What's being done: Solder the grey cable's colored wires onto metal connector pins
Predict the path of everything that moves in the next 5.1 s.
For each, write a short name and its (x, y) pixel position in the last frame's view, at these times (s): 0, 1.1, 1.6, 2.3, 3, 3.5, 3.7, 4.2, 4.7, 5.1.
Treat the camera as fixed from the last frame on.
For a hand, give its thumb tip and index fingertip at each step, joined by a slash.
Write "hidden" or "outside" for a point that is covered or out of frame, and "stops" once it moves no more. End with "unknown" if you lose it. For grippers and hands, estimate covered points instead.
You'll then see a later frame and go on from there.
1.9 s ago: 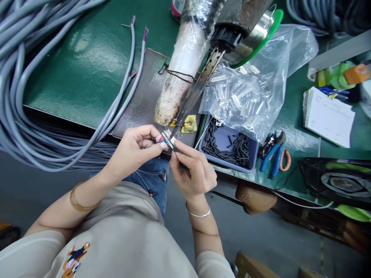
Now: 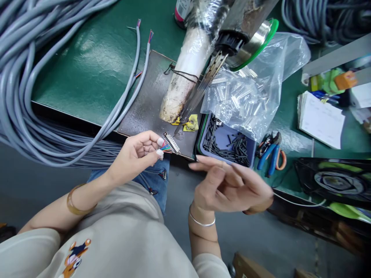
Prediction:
metal multi-pin connector: (172, 143) (172, 133) (173, 131) (172, 135) (172, 154) (172, 178) (168, 169) (167, 152) (169, 140) (174, 133)
grey cable with colored wires: (157, 150) (155, 143) (165, 138) (164, 142) (164, 161) (155, 175) (154, 163) (152, 156) (154, 147) (154, 141)
thin silver solder wire: hidden (202, 130) (203, 127) (202, 130) (204, 140) (204, 149) (199, 157) (201, 146) (203, 136) (202, 128)
left hand: (166, 154)/(161, 146) (162, 141)/(165, 143) (163, 139)/(168, 142) (162, 145)/(169, 147) (162, 163)/(168, 166) (162, 177)/(162, 166) (161, 173)/(159, 162) (162, 163)/(155, 158) (166, 150)/(159, 147) (166, 141)/(164, 142)
right hand: (202, 164)/(212, 155) (175, 146)/(175, 152) (174, 144)/(174, 145) (176, 149)/(177, 152) (177, 166)/(175, 167) (173, 171)/(179, 178) (166, 182)/(166, 190) (219, 172)/(234, 172) (174, 152)/(175, 160) (175, 145)/(176, 152)

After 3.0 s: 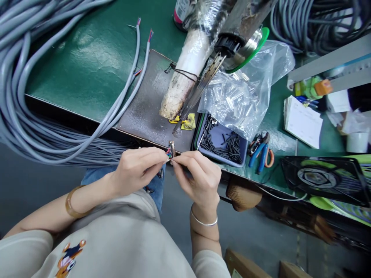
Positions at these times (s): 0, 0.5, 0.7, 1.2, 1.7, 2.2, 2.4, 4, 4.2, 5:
metal multi-pin connector: (172, 150) (172, 173) (168, 164) (168, 148) (169, 137) (173, 130) (173, 129) (175, 137) (176, 143) (174, 161)
grey cable with colored wires: (164, 157) (156, 170) (155, 158) (152, 152) (154, 143) (154, 138) (154, 136) (160, 142) (162, 151) (154, 165)
thin silver solder wire: (203, 137) (204, 145) (199, 152) (201, 142) (202, 133) (201, 126) (201, 123) (207, 125) (210, 129) (233, 168)
left hand: (162, 159)/(168, 162) (162, 172)/(162, 162) (162, 168)/(159, 158) (163, 159)/(156, 154) (166, 147)/(159, 144) (166, 138)/(164, 139) (165, 136)/(165, 137) (165, 143)/(166, 147) (166, 152)/(172, 151) (156, 167)/(155, 171)
right hand: (176, 162)/(175, 163) (173, 166)/(179, 173) (166, 177)/(166, 184) (218, 166)/(232, 164) (174, 149)/(175, 156) (175, 142)/(176, 148) (174, 140)/(175, 146) (185, 144)/(187, 149) (177, 150)/(181, 156) (187, 208)/(188, 195)

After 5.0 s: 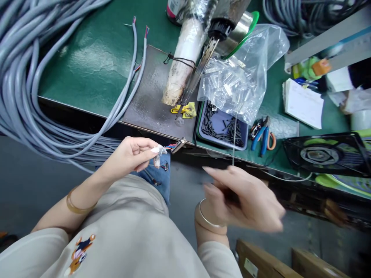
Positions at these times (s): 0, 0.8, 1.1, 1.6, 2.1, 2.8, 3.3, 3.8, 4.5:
metal multi-pin connector: (179, 145) (177, 145) (181, 149) (178, 156) (176, 149) (178, 143) (177, 143) (177, 145) (182, 153)
thin silver solder wire: (234, 143) (209, 128) (208, 126) (204, 126) (212, 127) (204, 125) (205, 127) (209, 134) (208, 129)
left hand: (163, 151)/(162, 157) (157, 154)/(163, 153) (158, 153)/(163, 152) (160, 153)/(165, 155) (160, 145)/(160, 153) (161, 153)/(164, 150) (161, 152)/(164, 150) (163, 152)/(164, 150) (170, 157)/(171, 156)
right hand: (195, 184)/(195, 174) (178, 151)/(177, 139) (177, 152)/(175, 145) (177, 145)/(170, 141) (181, 156)/(177, 141) (178, 146)/(173, 130) (178, 145)/(174, 133) (173, 156)/(174, 148) (227, 126)/(228, 128)

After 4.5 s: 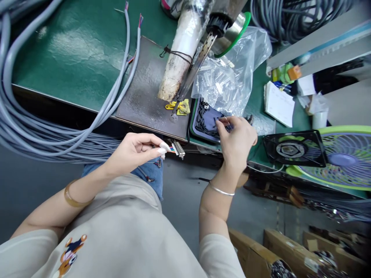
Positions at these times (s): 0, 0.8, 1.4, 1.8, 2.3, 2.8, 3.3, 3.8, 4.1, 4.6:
metal multi-pin connector: (179, 149) (174, 144) (178, 146) (173, 145) (167, 131) (168, 131) (168, 128) (170, 125) (170, 119) (171, 113)
grey cable with colored wires: (162, 150) (159, 142) (161, 148) (166, 155) (155, 140) (157, 137) (154, 136) (155, 134) (152, 131) (153, 123)
thin silver solder wire: (204, 125) (203, 119) (199, 121) (193, 118) (196, 121) (201, 119) (202, 121) (197, 114) (198, 111) (200, 107)
left hand: (166, 153)/(168, 152) (168, 146)/(165, 145) (170, 151)/(169, 152) (169, 158)/(174, 162) (165, 143)/(164, 141) (164, 141)/(162, 135) (163, 135)/(151, 136) (165, 137)/(164, 136) (165, 129)/(162, 130) (164, 122)/(162, 123)
right hand: (218, 123)/(219, 125) (176, 140)/(173, 143) (173, 150)/(172, 139) (175, 139)/(167, 135) (202, 143)/(205, 137) (176, 137)/(178, 138) (188, 144)/(192, 139) (178, 138)/(181, 140) (176, 135)/(179, 139) (179, 127)/(183, 133)

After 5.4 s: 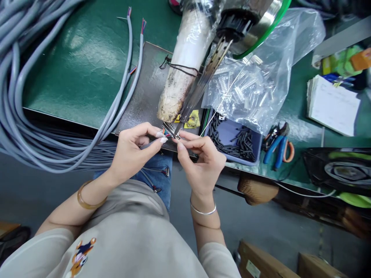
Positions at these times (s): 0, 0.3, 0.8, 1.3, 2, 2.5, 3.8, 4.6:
metal multi-pin connector: (171, 131) (174, 130) (171, 132) (170, 130) (171, 133) (168, 143) hidden hidden
grey cable with colored wires: (153, 140) (151, 142) (153, 139) (151, 138) (152, 144) (151, 152) hidden hidden
grey cable with colored wires: (130, 74) (130, 74) (130, 74) (130, 74) (130, 74) (130, 74) (126, 78) (98, 165)
thin silver solder wire: (208, 124) (207, 123) (209, 124) (207, 122) (208, 125) (210, 134) hidden hidden
left hand: (167, 140)/(161, 141) (166, 139)/(164, 141) (168, 140)/(161, 141) (168, 139)/(159, 139) (165, 141)/(163, 144) (164, 155)/(157, 154) (103, 121)/(101, 120) (45, 222)/(63, 203)
right hand: (178, 145)/(180, 148) (177, 142)/(177, 144) (175, 143)/(178, 148) (177, 142)/(177, 144) (176, 143)/(178, 147) (174, 155)/(173, 160) unknown

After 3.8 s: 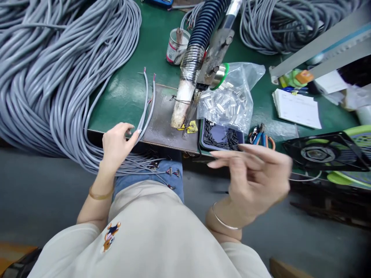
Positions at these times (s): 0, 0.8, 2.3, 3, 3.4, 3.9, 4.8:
grey cable with colored wires: (147, 106) (140, 159) (170, 151) (176, 156) (176, 155) (176, 157) (178, 158)
thin silver solder wire: hidden (242, 142) (207, 136) (204, 135) (210, 139) (208, 138) (206, 138)
left hand: (139, 132)/(136, 132) (134, 173)/(138, 167) (179, 152)/(174, 158) (184, 158)/(177, 158) (183, 157)/(177, 156) (183, 160)/(178, 158) (181, 160)/(181, 159)
right hand: (233, 157)/(242, 151) (270, 160)/(253, 155) (184, 151)/(182, 155) (185, 149)/(182, 154) (185, 155)/(184, 156) stops

